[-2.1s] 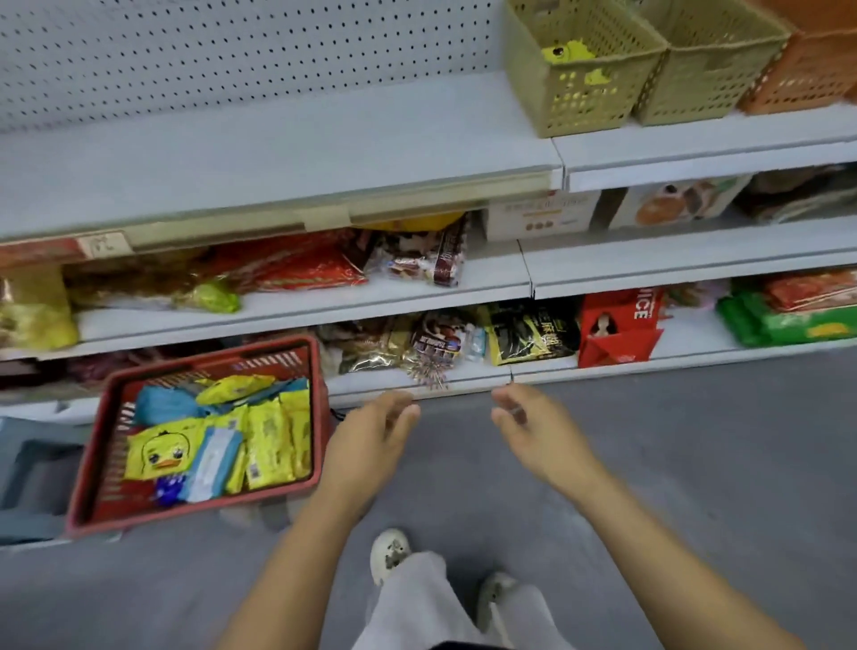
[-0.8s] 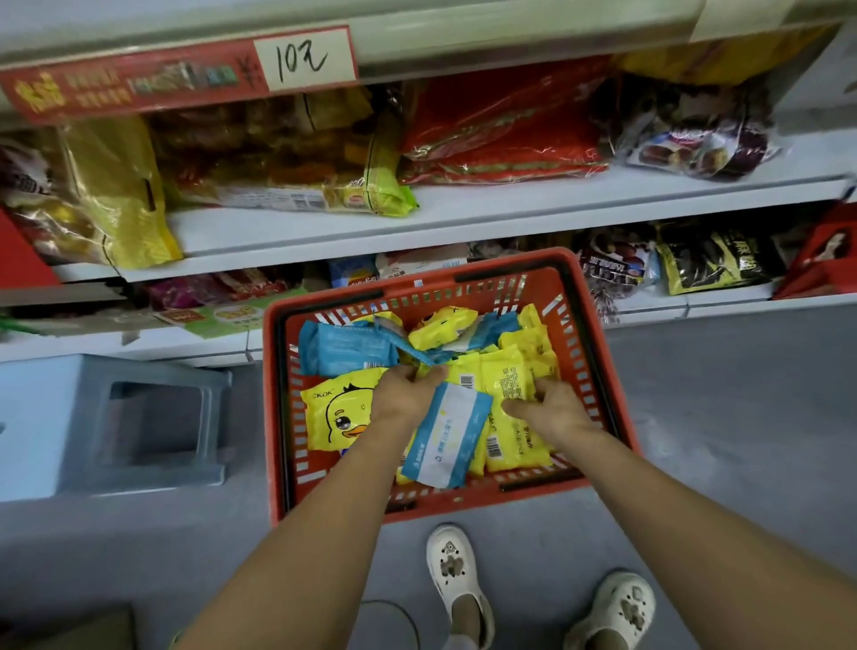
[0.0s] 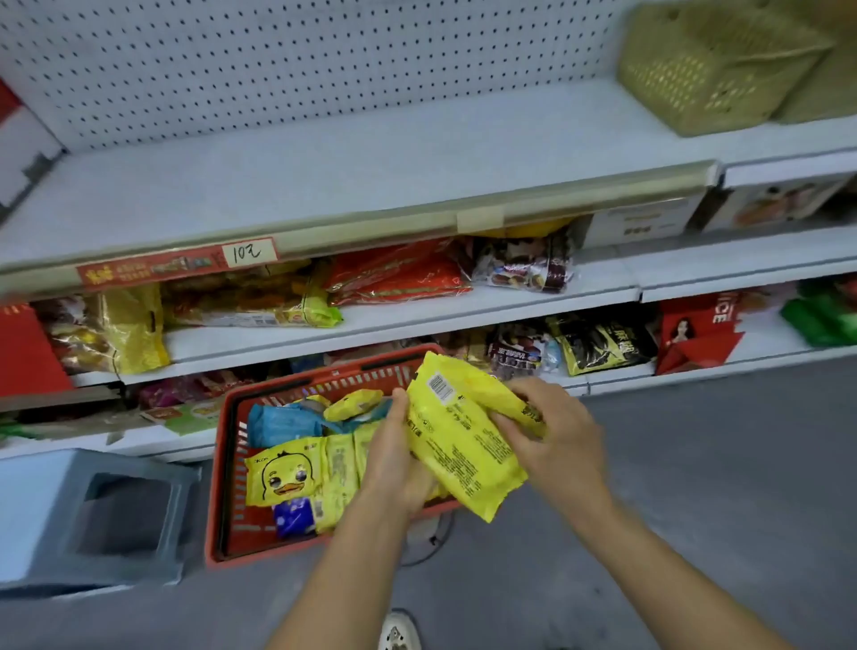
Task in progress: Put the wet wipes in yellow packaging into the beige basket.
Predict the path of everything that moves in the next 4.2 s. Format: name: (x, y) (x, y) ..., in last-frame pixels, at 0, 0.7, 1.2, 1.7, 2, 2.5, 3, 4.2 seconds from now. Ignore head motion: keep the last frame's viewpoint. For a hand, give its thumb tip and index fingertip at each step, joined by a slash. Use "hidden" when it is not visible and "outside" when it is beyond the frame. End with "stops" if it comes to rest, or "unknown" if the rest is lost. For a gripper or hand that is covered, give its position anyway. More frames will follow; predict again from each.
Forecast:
yellow duck wet wipes pack: (462, 449) (760, 391) (767, 201) (707, 61) (662, 52) (653, 34) (654, 21) (697, 30)
yellow duck wet wipes pack: (489, 389) (856, 310) (834, 132) outside (732, 2) (672, 44) (683, 34) (683, 34)
left hand: (408, 390)/(441, 396) (769, 314)/(725, 304) (781, 124)/(762, 125) (682, 1)/(691, 18) (633, 5)/(634, 21) outside/(630, 3) outside (722, 44)/(699, 50)
right hand: (492, 410)/(498, 390) outside outside outside outside (697, 31)/(695, 37) (715, 35)/outside (732, 31)/(737, 15)

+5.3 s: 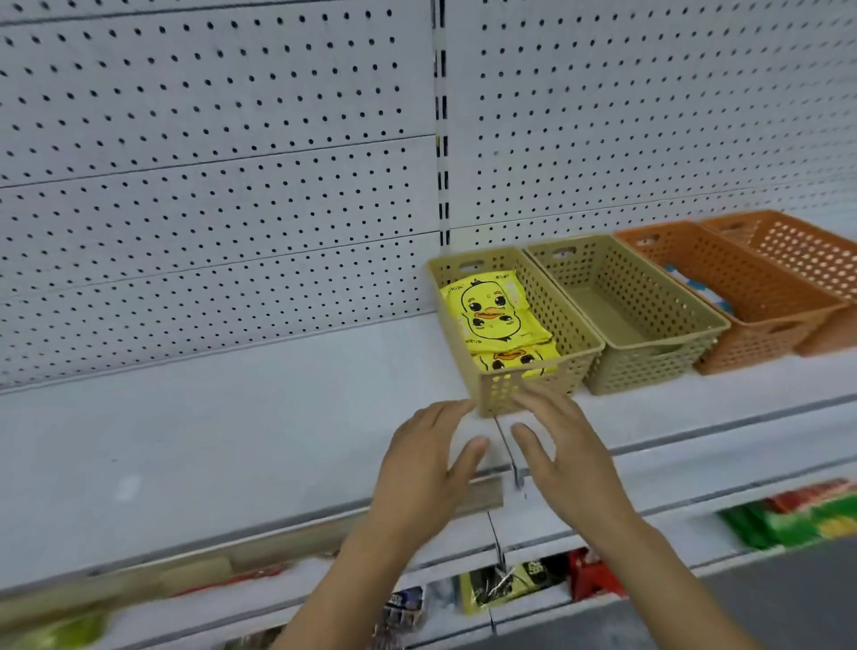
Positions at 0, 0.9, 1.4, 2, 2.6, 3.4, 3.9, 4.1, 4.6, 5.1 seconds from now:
yellow duck wet wipes pack: hidden outside outside outside outside outside outside (394, 605) (404, 385) (419, 351)
yellow duck wet wipes pack: hidden outside outside outside outside outside outside (503, 556) (554, 305) (520, 343)
left hand: (486, 435)/(476, 399) outside outside outside outside outside outside (368, 501)/(403, 506) (379, 338)/(399, 351) (393, 310)/(411, 324)
right hand: (515, 425)/(507, 396) outside outside outside outside outside outside (560, 533)/(554, 539) (589, 292)/(586, 293) (556, 326)/(556, 322)

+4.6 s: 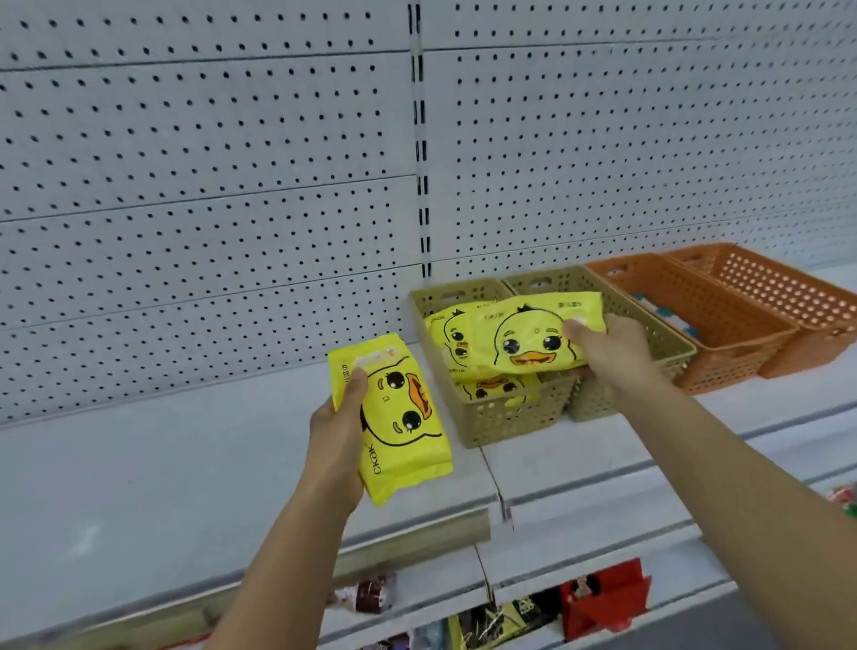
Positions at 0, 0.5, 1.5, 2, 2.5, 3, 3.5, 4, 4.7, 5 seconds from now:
yellow duck wet wipes pack: (390, 417) (405, 382) (433, 334) (480, 327) (476, 298) (465, 319) stops
yellow duck wet wipes pack: (533, 335) (502, 372) (502, 379) stops
left hand: (365, 371)/(384, 382) (378, 342)/(396, 355) (396, 321)/(413, 315) (468, 306)/(467, 331) (437, 324)/(418, 321) (439, 340)/(434, 338) (447, 367)/(450, 372) outside/(399, 616) outside outside
right hand: (566, 322)/(563, 323) (536, 355)/(536, 351) (472, 392)/(441, 311) (482, 262)/(484, 289) (512, 261)/(505, 270) (455, 338)/(452, 314) (459, 372)/(463, 358) outside/(464, 606) outside outside

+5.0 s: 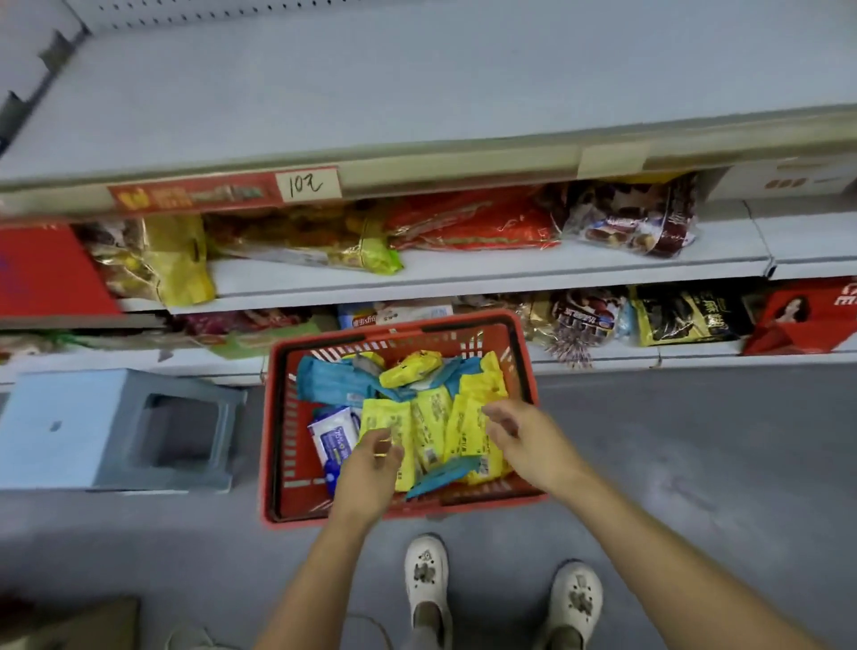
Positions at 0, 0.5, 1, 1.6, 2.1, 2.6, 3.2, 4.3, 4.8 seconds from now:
yellow duck wet wipes pack: (388, 436) (389, 444) (396, 425) (843, 428) outside outside outside outside outside
yellow duck wet wipes pack: (479, 389) (476, 389) (492, 389) outside outside outside outside hidden hidden
left hand: (398, 446)/(389, 433) (397, 425)/(370, 414) (389, 385)/(380, 397) (836, 331)/(805, 347) outside outside outside outside outside
right hand: (487, 427)/(478, 411) (499, 413)/(478, 386) (504, 389)/(522, 389) outside outside outside outside outside outside

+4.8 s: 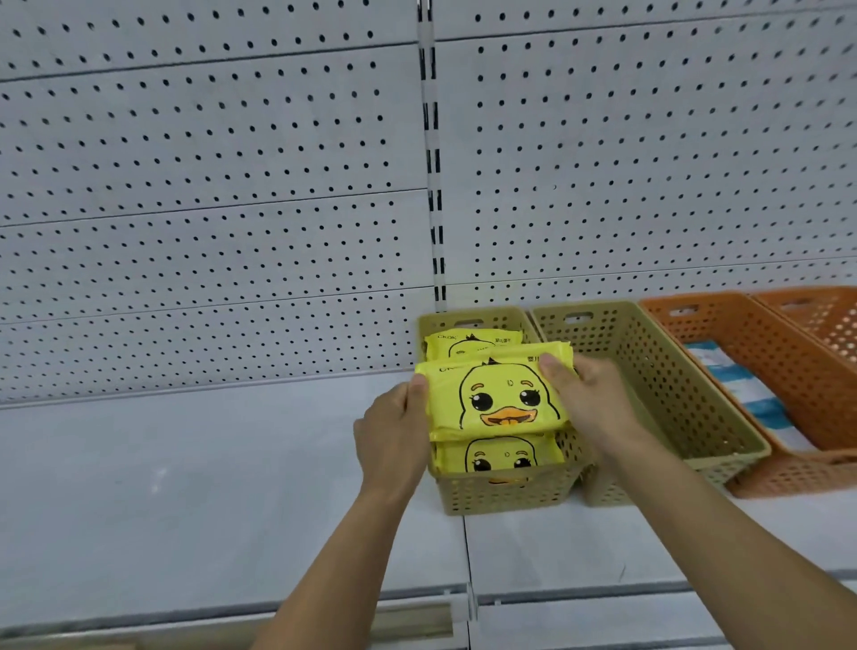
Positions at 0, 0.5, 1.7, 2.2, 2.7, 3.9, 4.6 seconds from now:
yellow duck wet wipes pack: (495, 393) (498, 441) stops
left hand: (414, 374)/(416, 416) (483, 446)/(476, 464) outside outside outside outside outside
right hand: (541, 352)/(532, 377) (522, 420)/(526, 376) outside outside outside outside unknown

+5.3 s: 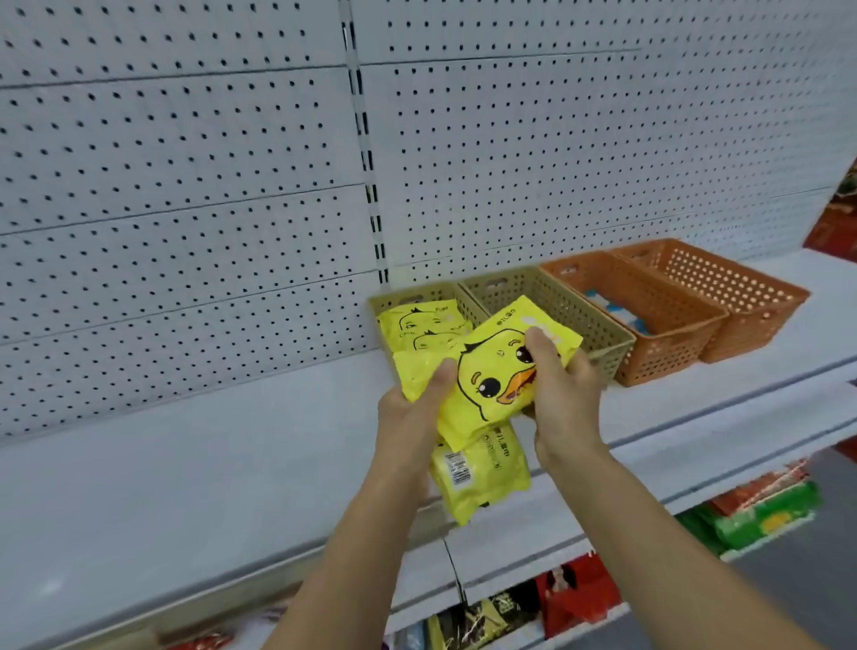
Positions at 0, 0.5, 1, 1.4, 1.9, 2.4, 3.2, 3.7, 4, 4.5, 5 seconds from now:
yellow duck wet wipes pack: (471, 462) (431, 368) (386, 350) (378, 346) (397, 310) (436, 330) (438, 342) (438, 342) (438, 342) hidden hidden
yellow duck wet wipes pack: (498, 369) (468, 308) (417, 306) (418, 313) (418, 308) (418, 308) (418, 308) (418, 308) (418, 308) hidden hidden
left hand: (450, 359)/(457, 370) (393, 303)/(415, 326) (339, 310)/(366, 324) (329, 307)/(353, 322) (348, 293)/(364, 296) (423, 341)/(420, 333) (430, 399)/(423, 370) outside outside outside outside
right hand: (525, 331)/(524, 332) (496, 278)/(491, 288) (435, 281)/(445, 283) (404, 322)/(400, 303) (425, 328)/(404, 289) (446, 307)/(465, 297) (455, 389)/(459, 373) outside outside outside outside

